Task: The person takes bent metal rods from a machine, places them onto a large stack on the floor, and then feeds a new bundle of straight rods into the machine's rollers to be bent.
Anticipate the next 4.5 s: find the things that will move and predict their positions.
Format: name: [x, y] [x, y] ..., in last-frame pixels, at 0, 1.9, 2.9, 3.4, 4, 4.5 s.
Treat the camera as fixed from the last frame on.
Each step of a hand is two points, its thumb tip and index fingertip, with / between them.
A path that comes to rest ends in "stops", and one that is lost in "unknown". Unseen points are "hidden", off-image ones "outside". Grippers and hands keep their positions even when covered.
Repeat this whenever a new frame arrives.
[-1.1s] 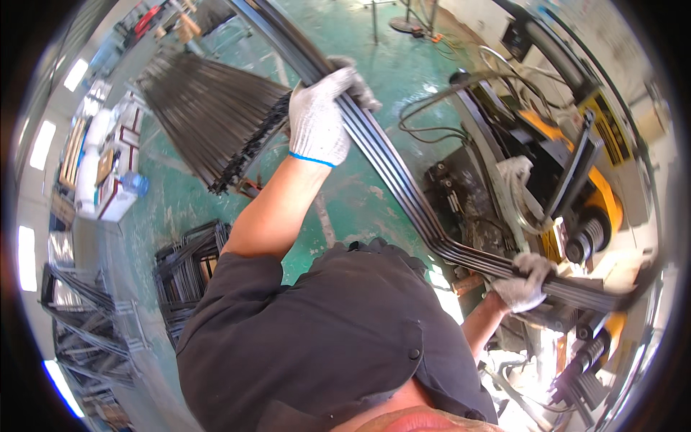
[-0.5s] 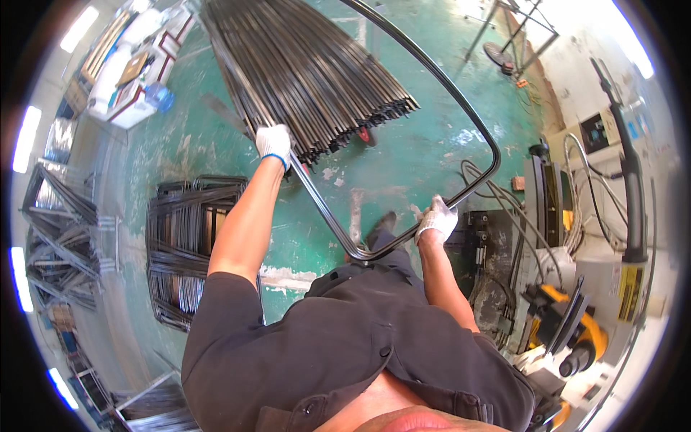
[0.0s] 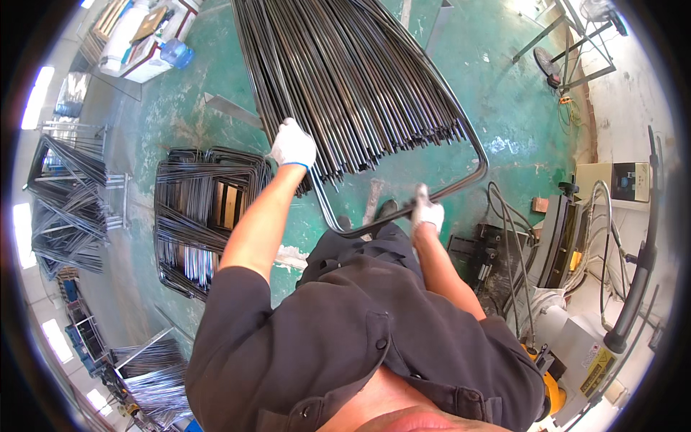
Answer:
bundle of long metal rods: hidden [345, 85] [346, 144] [407, 308] [462, 392] [499, 399]
left hand: [300, 132]/[290, 127] [306, 138]/[302, 130] [315, 86]/[339, 94] [397, 187]/[393, 198] [514, 332]/[514, 336] [577, 289]/[577, 293]
right hand: [420, 191]/[421, 200] [357, 129]/[374, 125] [373, 288]/[392, 283] [426, 374]/[428, 374] [442, 418]/[451, 412] outside/[468, 431]

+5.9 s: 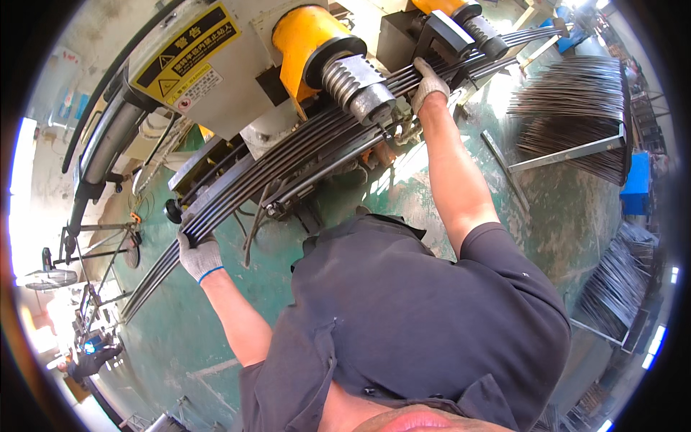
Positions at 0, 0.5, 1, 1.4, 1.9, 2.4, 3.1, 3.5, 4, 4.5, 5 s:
bundle of long metal rods: [362, 111] [348, 125] [337, 125] [305, 144] [296, 154] [329, 143] [392, 154] [392, 154] [392, 154] [376, 83] [356, 85]
left hand: [179, 228]/[185, 214] [213, 200]/[216, 191] [188, 233]/[194, 219] [157, 282]/[159, 268] [128, 310]/[129, 304] [129, 313]/[132, 302] [228, 251]/[237, 243] [265, 205]/[275, 200] [268, 213]/[277, 211] [211, 231]/[219, 218] [133, 225]/[136, 192]
right hand: [416, 61]/[416, 68] [404, 67]/[403, 68] [406, 66]/[399, 72] [441, 62]/[424, 70] [449, 198]/[437, 202] [429, 191]/[424, 196] [423, 166]/[425, 174] [413, 149]/[415, 155] [421, 79]/[410, 75] [403, 59]/[402, 53] [393, 63]/[387, 60]

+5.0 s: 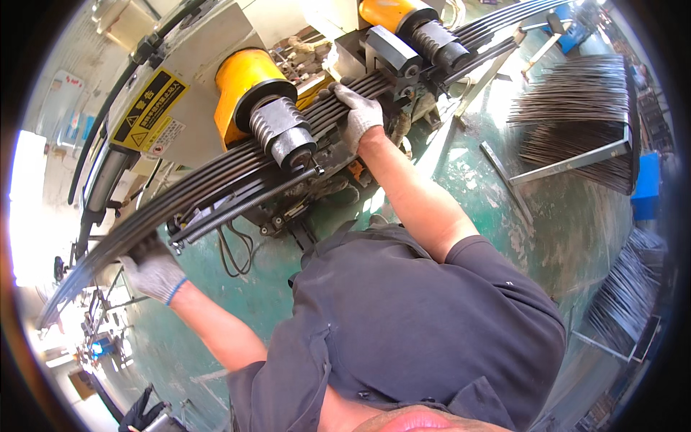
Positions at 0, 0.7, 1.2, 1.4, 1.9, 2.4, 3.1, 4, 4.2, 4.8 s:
bundle of long metal rods: [337, 105] [328, 108] [333, 113] [334, 112] [334, 112] [333, 113] [330, 118] [324, 132] [331, 130] [363, 185]
left hand: [121, 255]/[123, 229] [81, 64]/[92, 27] outside outside outside outside outside [157, 6]/[155, 17] [143, 5]/[127, 3] [232, 413]/[212, 410]
right hand: [340, 90]/[336, 87] [337, 91]/[334, 86] [349, 85]/[341, 83] [349, 85]/[341, 83] [349, 85]/[342, 83] [348, 86]/[340, 84] [346, 96]/[341, 91] [343, 105]/[338, 100] [352, 104]/[348, 98] [357, 247]/[352, 239]

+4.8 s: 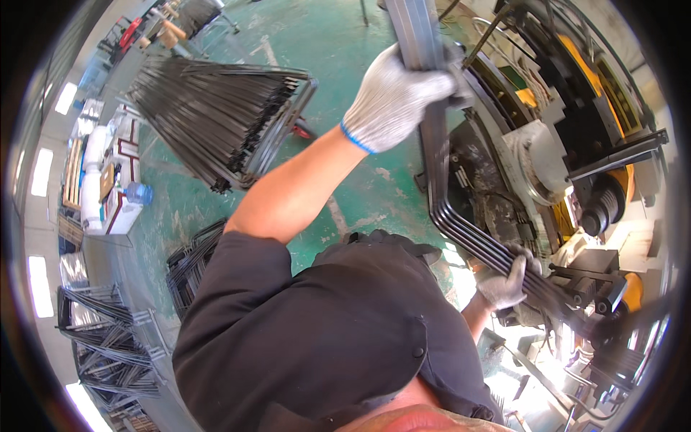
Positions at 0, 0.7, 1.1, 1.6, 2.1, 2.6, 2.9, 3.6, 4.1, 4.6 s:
bundle of U-shaped bent metal rods: [279, 135] [279, 135] [279, 135] [289, 140] [291, 165] [285, 253] [255, 302] [229, 416] outside outside
bundle of long metal rods: [494, 255] [324, 151] [301, 151] [297, 147] [296, 165] [293, 256] [275, 294] [247, 396] outside outside
left hand: [448, 80]/[457, 57] [211, 146]/[207, 142] [215, 167]/[209, 170] [233, 179]/[239, 182] [239, 198]/[237, 201] [227, 264]/[220, 258] [202, 318]/[194, 314] outside outside outside
right hand: [522, 259]/[530, 256] [312, 133]/[317, 127] [286, 128]/[298, 132] [311, 84]/[317, 81] [317, 98]/[317, 97] [334, 152]/[332, 147] [283, 184]/[280, 176] [184, 330]/[178, 326] [173, 379]/[168, 372] [184, 373]/[184, 373]

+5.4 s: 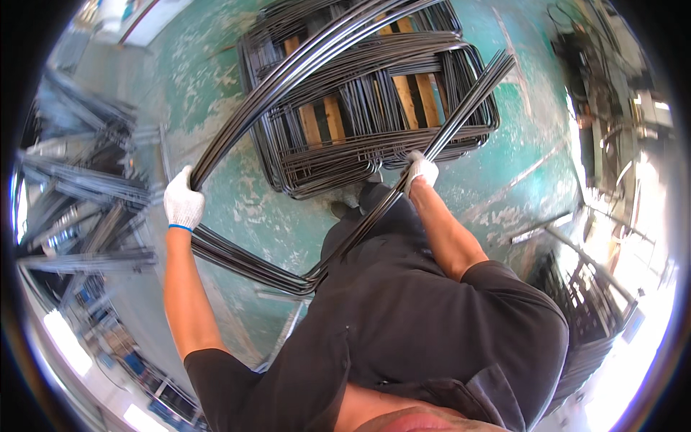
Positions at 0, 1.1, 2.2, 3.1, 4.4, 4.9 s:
bundle of U-shaped bent metal rods: [250, 267] [266, 159] [259, 167] hidden hidden hidden
bundle of long metal rods: [250, 260] [263, 159] [255, 169] hidden hidden hidden
left hand: [191, 189]/[191, 170] [267, 118]/[271, 113] [281, 216]/[284, 214] [440, 178]/[440, 177] [535, 36]/[534, 36] outside
right hand: [410, 155]/[412, 160] [366, 168]/[371, 169] [388, 209]/[398, 213] [535, 194]/[536, 192] [573, 3]/[572, 2] outside

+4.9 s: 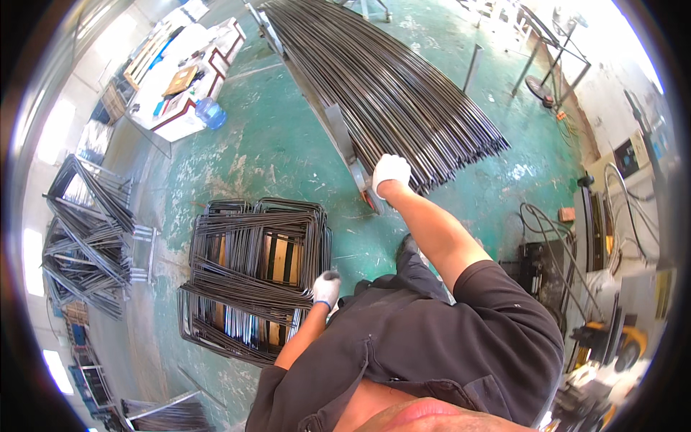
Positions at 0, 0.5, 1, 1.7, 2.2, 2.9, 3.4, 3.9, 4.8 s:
bundle of straight metal rods: hidden hidden [362, 108] [368, 99] [377, 125] [381, 136] [429, 185] [506, 267] [602, 297]
left hand: [339, 279]/[340, 276] [366, 229]/[366, 226] [365, 207]/[367, 205] [375, 166]/[380, 165] [389, 154]/[393, 155] [387, 125]/[396, 128] [404, 129]/[407, 134] [484, 140]/[488, 145] [618, 231]/[620, 234]
right hand: [384, 169]/[389, 164] [392, 165]/[400, 160] [394, 161]/[402, 161] [400, 143]/[413, 156] [429, 186]/[444, 192] [422, 190]/[439, 195] [528, 369]/[531, 371] [525, 410]/[527, 408] [584, 362]/[582, 363]

